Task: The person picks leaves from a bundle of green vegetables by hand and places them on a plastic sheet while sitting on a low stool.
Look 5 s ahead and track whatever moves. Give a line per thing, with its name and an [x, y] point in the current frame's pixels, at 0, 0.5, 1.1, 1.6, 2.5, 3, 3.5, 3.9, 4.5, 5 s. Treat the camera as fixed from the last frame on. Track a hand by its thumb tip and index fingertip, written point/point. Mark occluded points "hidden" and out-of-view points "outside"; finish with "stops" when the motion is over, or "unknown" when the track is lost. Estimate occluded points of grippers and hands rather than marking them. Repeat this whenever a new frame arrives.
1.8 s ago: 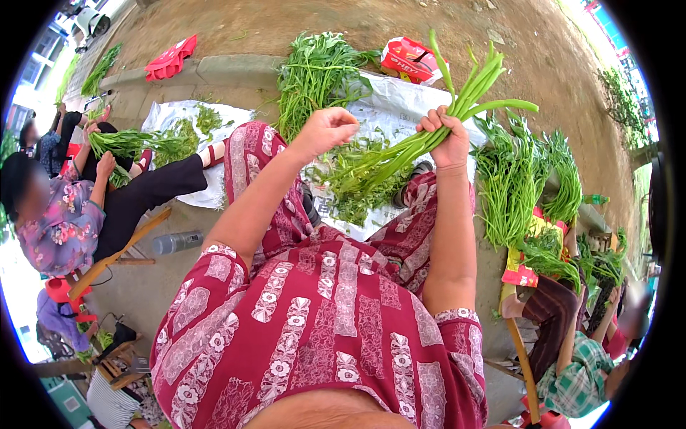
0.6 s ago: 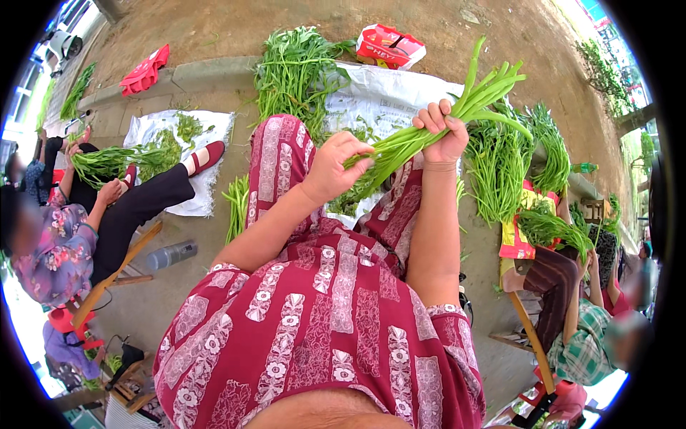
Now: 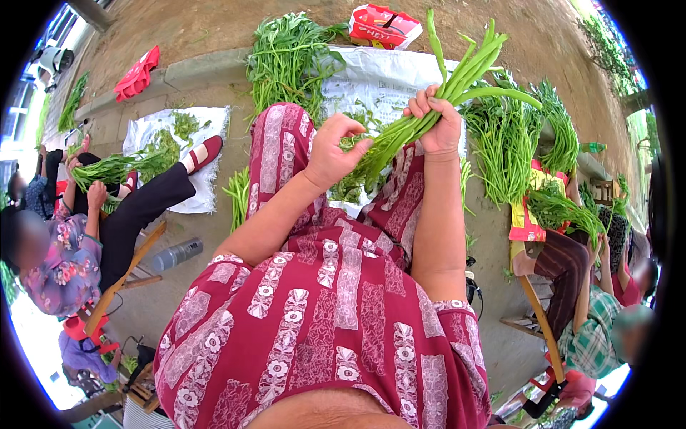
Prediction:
bundle of green vegetable stalks: [427, 118] [429, 125] [433, 131] stops
left hand: [365, 140]/[362, 131] [367, 143]/[365, 140] [339, 122]/[339, 123] [338, 121]/[335, 113] [359, 146]/[357, 141] [347, 146]/[349, 142] [348, 139]/[353, 139] [346, 146]/[349, 138] [327, 132]/[326, 126] [349, 143]/[348, 140]
right hand: [433, 100]/[432, 96] [432, 112]/[434, 108] [457, 116]/[457, 113] [476, 124]/[476, 120] [466, 116]/[467, 113] [468, 115]/[469, 112] [466, 114]/[468, 111] [467, 115]/[469, 112] [479, 121]/[480, 119] [477, 120]/[479, 118]

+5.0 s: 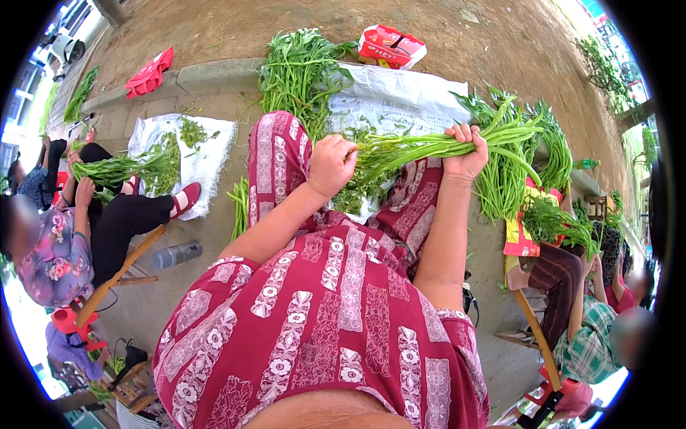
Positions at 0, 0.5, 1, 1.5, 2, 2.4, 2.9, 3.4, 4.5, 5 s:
left hand: [356, 153]/[355, 150] [366, 152]/[363, 150] [357, 151]/[358, 158] [334, 138]/[336, 140] [350, 152]/[343, 135] [348, 152]/[346, 151] [330, 137]/[335, 144] [345, 147]/[344, 133] [331, 137]/[333, 138] [353, 144]/[351, 135]

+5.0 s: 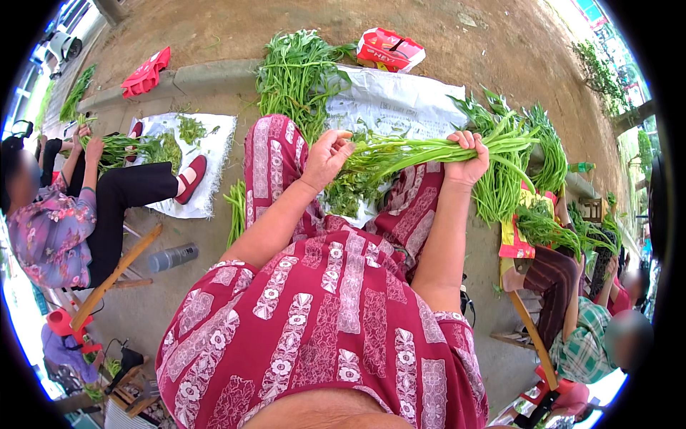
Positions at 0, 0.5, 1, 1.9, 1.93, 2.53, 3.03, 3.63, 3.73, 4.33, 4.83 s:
bundle of green vegetable stalks: [435, 151] [434, 151] [437, 150] [437, 150] [437, 150] [440, 150] [446, 149] [445, 145] [447, 146] [435, 133] [424, 129]
left hand: [351, 147]/[349, 138] [350, 147]/[349, 150] [327, 132]/[328, 139] [356, 157]/[351, 158] [355, 158]/[349, 158] [371, 226]/[369, 218] outside [435, 279]/[436, 277] [424, 165]/[424, 159] [429, 146]/[422, 144] [412, 138]/[410, 142]
right hand: [477, 143]/[479, 140] [474, 140]/[475, 138] [477, 143]/[479, 141] [465, 136]/[467, 134] [463, 135]/[466, 133] [474, 140]/[475, 138] [471, 139]/[472, 136] [462, 133]/[461, 130] [459, 133]/[459, 129] [435, 121]/[433, 118] [419, 120]/[415, 117]

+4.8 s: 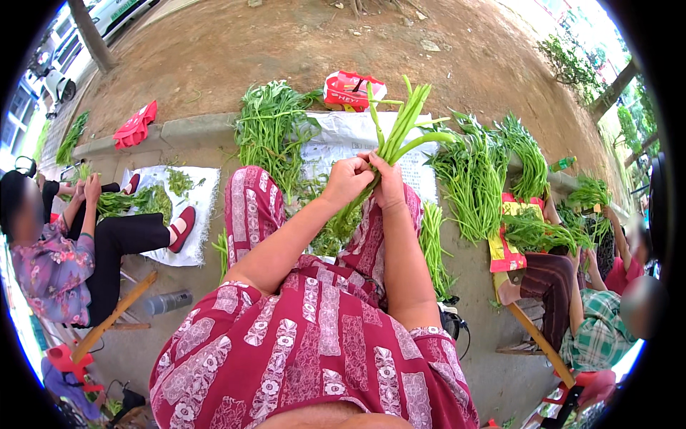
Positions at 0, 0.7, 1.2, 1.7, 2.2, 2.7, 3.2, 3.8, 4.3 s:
bundle of green vegetable stalks: [382, 163] [377, 172] [373, 169] [367, 171] [375, 172] [380, 168] [375, 173] [374, 171] [370, 168]
left hand: [372, 173]/[370, 177] [348, 167]/[346, 172] [358, 198]/[357, 174] [351, 207]/[362, 199] [350, 211]/[367, 207] [352, 189]/[357, 185] [348, 182]/[348, 180] [357, 177]/[355, 176] [360, 174]/[360, 176]
right hand: [374, 155]/[372, 152] [382, 150]/[380, 153] [379, 151]/[373, 146] [373, 155]/[369, 143] [384, 151]/[375, 142] [386, 152]/[382, 143] [388, 152]/[384, 146] [378, 151]/[379, 145] [365, 155]/[364, 149]

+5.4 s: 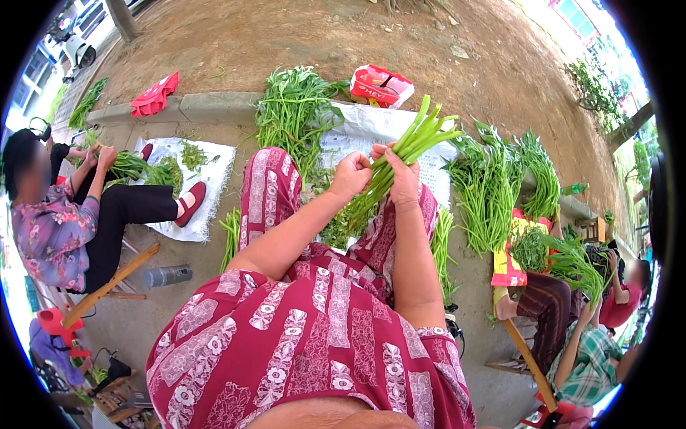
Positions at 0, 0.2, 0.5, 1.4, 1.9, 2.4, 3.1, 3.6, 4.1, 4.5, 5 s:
bundle of green vegetable stalks: [388, 169] [390, 171] [394, 170] [389, 164] [400, 170] [395, 172] [383, 176] [402, 178] [413, 178] stops
left hand: [371, 172]/[370, 168] [362, 172]/[360, 169] [362, 172]/[363, 172] [377, 169]/[372, 177] [328, 173]/[325, 173] [390, 196]/[392, 181] [384, 193]/[389, 189] [340, 168]/[338, 161] [361, 195]/[359, 189] [360, 203]/[358, 196] [351, 195]/[349, 195]
right hand: [390, 150]/[390, 145] [399, 149]/[399, 145] [402, 148]/[404, 143] [383, 154]/[384, 147] [422, 150]/[421, 144] [409, 151]/[406, 145] [382, 156]/[382, 153] [425, 145]/[423, 145] [448, 151]/[445, 150] stops

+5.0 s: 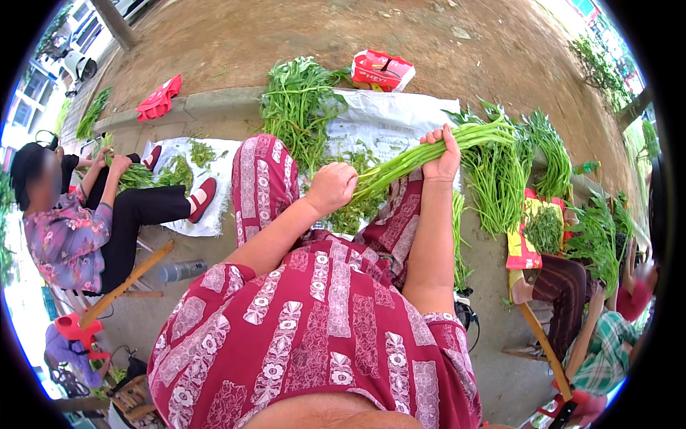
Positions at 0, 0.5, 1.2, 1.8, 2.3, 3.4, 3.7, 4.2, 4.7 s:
bundle of green vegetable stalks: [414, 158] [415, 160] [423, 164] stops
left hand: [354, 179]/[353, 180] [354, 173]/[355, 179] [331, 149]/[330, 148] [335, 156]/[335, 152] [343, 177]/[342, 167] [323, 157]/[325, 158] [331, 165]/[334, 159] [352, 170]/[347, 165] [349, 176]/[345, 178]
right hand: [447, 129]/[445, 127] [445, 130]/[444, 131] [473, 142]/[471, 144] [483, 151]/[478, 155] unknown

